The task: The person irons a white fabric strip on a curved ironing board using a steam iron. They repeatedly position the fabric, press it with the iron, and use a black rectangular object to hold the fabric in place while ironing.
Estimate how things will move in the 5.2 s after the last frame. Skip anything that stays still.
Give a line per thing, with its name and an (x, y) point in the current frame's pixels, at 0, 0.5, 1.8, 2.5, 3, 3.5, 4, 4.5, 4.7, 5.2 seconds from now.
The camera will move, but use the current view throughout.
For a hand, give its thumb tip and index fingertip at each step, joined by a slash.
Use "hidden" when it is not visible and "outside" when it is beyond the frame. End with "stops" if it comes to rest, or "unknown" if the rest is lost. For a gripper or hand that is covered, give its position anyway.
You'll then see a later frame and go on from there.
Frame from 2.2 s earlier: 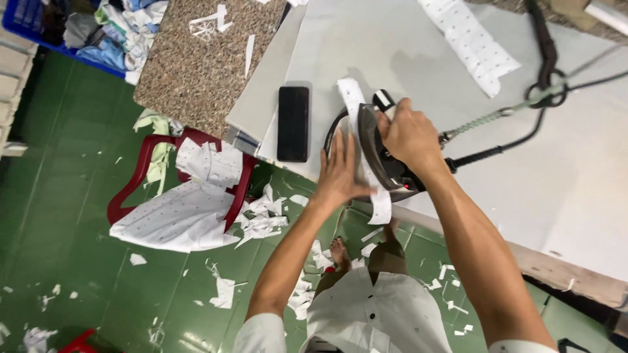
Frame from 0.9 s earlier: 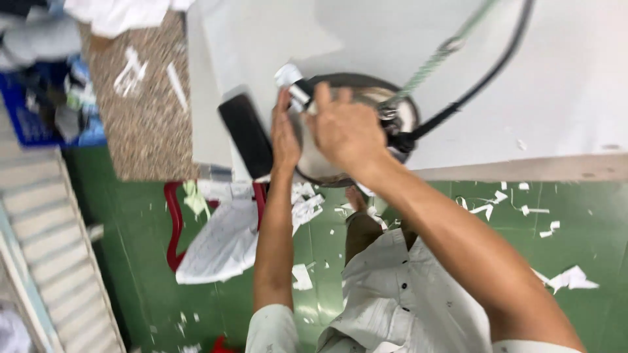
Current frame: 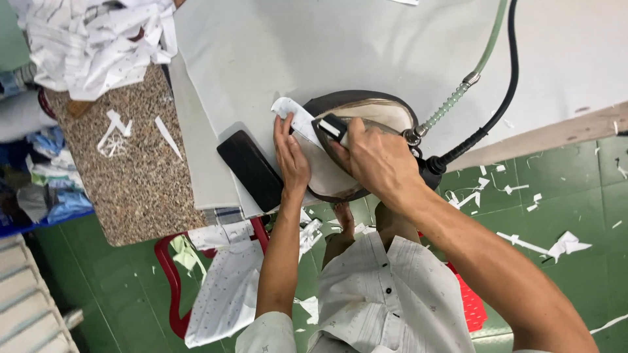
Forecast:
steam iron: (373, 152) (355, 132) (387, 174) (373, 105) (478, 68) stops
black phone-like block: (250, 171) (250, 171) (251, 164) (363, 176) (324, 140) (327, 143) (331, 153) (298, 134) (248, 137) (237, 151)
narrow folded white fabric strip: (296, 120) (341, 167) (341, 167) (341, 167) (341, 167) (375, 187) (354, 172) (356, 177) (337, 160) (341, 162)
left hand: (289, 138)/(279, 116) (309, 180)/(283, 172) (278, 169)/(241, 168) (393, 182)/(361, 168) (346, 132)/(312, 126) (348, 134)/(314, 123) (360, 154)/(328, 142) (320, 126)/(287, 116) (266, 137)/(239, 130) (390, 186)/(360, 162)
right hand: (338, 147)/(357, 140) (319, 125)/(330, 101) (342, 166)/(366, 153) (329, 106)/(348, 87) (452, 56)/(468, 19) (391, 206)/(394, 191) (385, 197)/(394, 200) (379, 195)/(394, 199) (381, 202)/(394, 205) (398, 127)/(409, 114)

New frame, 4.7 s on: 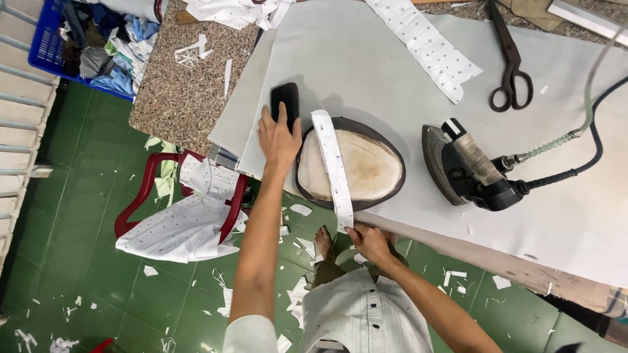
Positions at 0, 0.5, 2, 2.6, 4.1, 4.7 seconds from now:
steam iron: (468, 169) (468, 169) (468, 169) (468, 169) (356, 160) (355, 169)
black phone-like block: (286, 113) (268, 116) stops
narrow folded white fabric strip: (335, 169) (335, 159) (339, 149) (341, 147) (346, 191) (347, 189)
left hand: (298, 120)/(283, 103) (359, 212)/(350, 180) (362, 183)/(347, 153) (366, 183)/(347, 153) (346, 206)/(320, 155) (289, 127)/(253, 108)
right hand: (347, 229)/(354, 239) (391, 173)/(407, 173) (373, 146)/(351, 144) (413, 153)/(400, 139) (329, 148)/(350, 142) (327, 148)/(348, 149)

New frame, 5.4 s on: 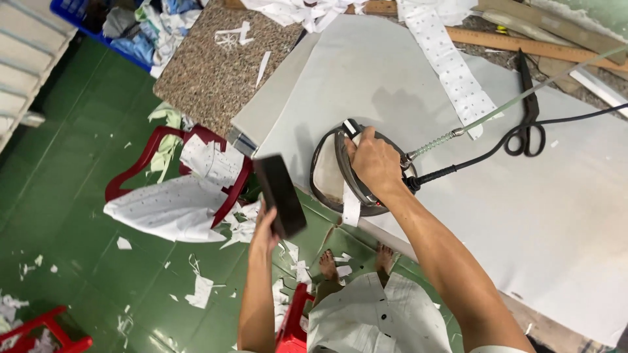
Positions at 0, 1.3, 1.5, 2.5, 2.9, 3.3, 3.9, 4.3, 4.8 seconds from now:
steam iron: (371, 165) (372, 165) (372, 166) (379, 160) (388, 163) (391, 165) (491, 223) (520, 233) (527, 237)
black phone-like block: (280, 196) (312, 259) (307, 257) (347, 207) (347, 208) (349, 209) (361, 135) stops
left hand: (278, 202)/(266, 193) (306, 262)/(319, 244) (302, 260)/(314, 243) (355, 226)/(345, 201) (355, 227)/(345, 203) (356, 228)/(346, 204) (376, 152)/(356, 125) (367, 143)/(359, 125) (377, 150)/(358, 125)
right hand: (347, 142)/(366, 149) (347, 141)/(366, 145) (349, 141)/(367, 146) (349, 150)/(366, 144) (358, 150)/(376, 146) (365, 152)/(383, 147) (488, 190)/(510, 200) (518, 233)/(566, 217) (351, 233)/(354, 228)

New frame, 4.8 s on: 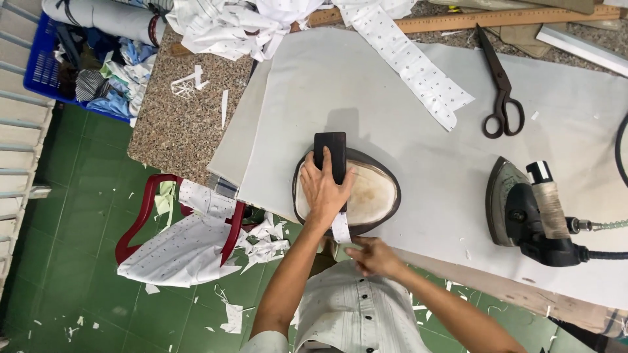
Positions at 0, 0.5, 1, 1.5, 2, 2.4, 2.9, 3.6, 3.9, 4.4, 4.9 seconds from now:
black phone-like block: (330, 158) (283, 138) (278, 142) stops
narrow folded white fabric strip: (339, 226) (388, 220) (364, 182) (316, 87) (292, 39) stops
white dotted collar piece: (410, 64) (410, 64) (410, 64) (410, 64) (410, 64) (402, 33) (392, 157) (389, 172) (389, 172) (389, 172) (382, 168)
crumpled white fabric scrap: hidden outside outside outside outside outside (328, 137) (351, 154) (358, 140) (373, 78) (395, 69)
left hand: (351, 170)/(326, 149) (303, 148)/(284, 126) (332, 192)/(323, 164) (280, 130)/(276, 118) (284, 103)/(270, 78) (322, 130)/(310, 104) (333, 157)/(330, 150) (252, 207)/(252, 208) (253, 174)/(261, 181) (330, 77)/(317, 51) (313, 176)/(293, 170)
right hand: (348, 252)/(352, 244) (399, 236)/(406, 243) (409, 200)/(385, 160) (358, 109)/(363, 115) (386, 9)/(392, 2) (396, 20)/outside (376, 159)/(380, 148) (446, 56)/(455, 54) (456, 115)/(451, 91) (422, 98)/(461, 66) (391, 173)/(397, 172)

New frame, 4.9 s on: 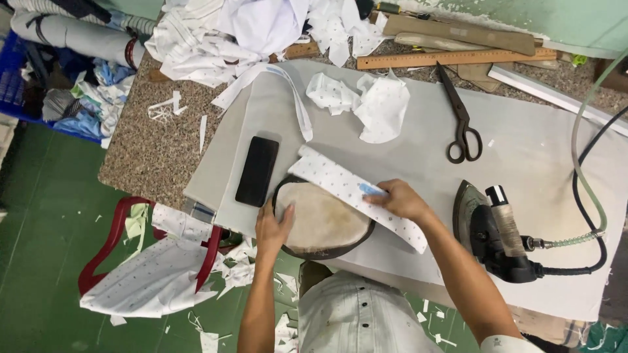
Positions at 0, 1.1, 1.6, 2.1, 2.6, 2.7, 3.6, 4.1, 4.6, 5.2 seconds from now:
steam iron: (494, 233) (494, 233) (489, 228) (413, 221) (409, 206) (412, 206) (341, 216) (334, 214) (344, 221) (341, 213)
black phone-like block: (257, 171) (257, 171) (260, 167) (255, 146) stops
white dotted collar piece: (358, 196) (262, 228) (294, 217) (269, 227) (270, 231) (264, 226) (250, 211) (261, 215) (265, 220) (256, 218)
oval padded pressing board: (324, 216) (328, 243) stops
left hand: (292, 204)/(272, 198) (251, 210)/(245, 202) (270, 189)/(270, 191) (240, 203)/(243, 198) (343, 258)/(324, 234) (340, 250)/(320, 227) (346, 258)/(291, 228) (341, 267)/(284, 237) (298, 342)/(284, 317) (359, 238)/(324, 235)
right hand: (367, 200)/(372, 198) (389, 260)/(398, 231) (486, 218)/(504, 218) (402, 222)/(416, 209) (424, 244)/(419, 216) (426, 230)/(418, 201) (304, 217)/(321, 207) (303, 212)/(319, 204) (307, 216)/(330, 210) (310, 217)/(329, 208)

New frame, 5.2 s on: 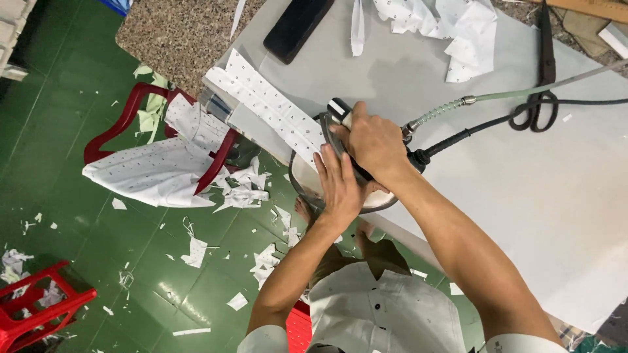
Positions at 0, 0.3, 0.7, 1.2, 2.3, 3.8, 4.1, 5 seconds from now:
steam iron: (365, 145) (365, 148) (350, 142) (361, 150) (368, 159) (372, 175) (373, 177) (374, 185)
white dotted collar piece: (275, 113) (279, 119) (274, 115) (276, 112) (281, 116) (283, 121) (280, 116) (293, 126)
left hand: (380, 172)/(345, 152) (362, 201)/(342, 175) (360, 215)/(344, 183) (353, 217)/(342, 184) (350, 221)/(348, 189) (349, 229)/(338, 195) (369, 223)/(346, 193) (304, 71)/(289, 39)
right hand: (334, 130)/(359, 127) (337, 132)/(360, 127) (319, 144)/(333, 127) (328, 147)/(344, 138) (337, 149)/(357, 143) (357, 150)/(377, 161) (357, 151)/(377, 164) (356, 154)/(378, 172)

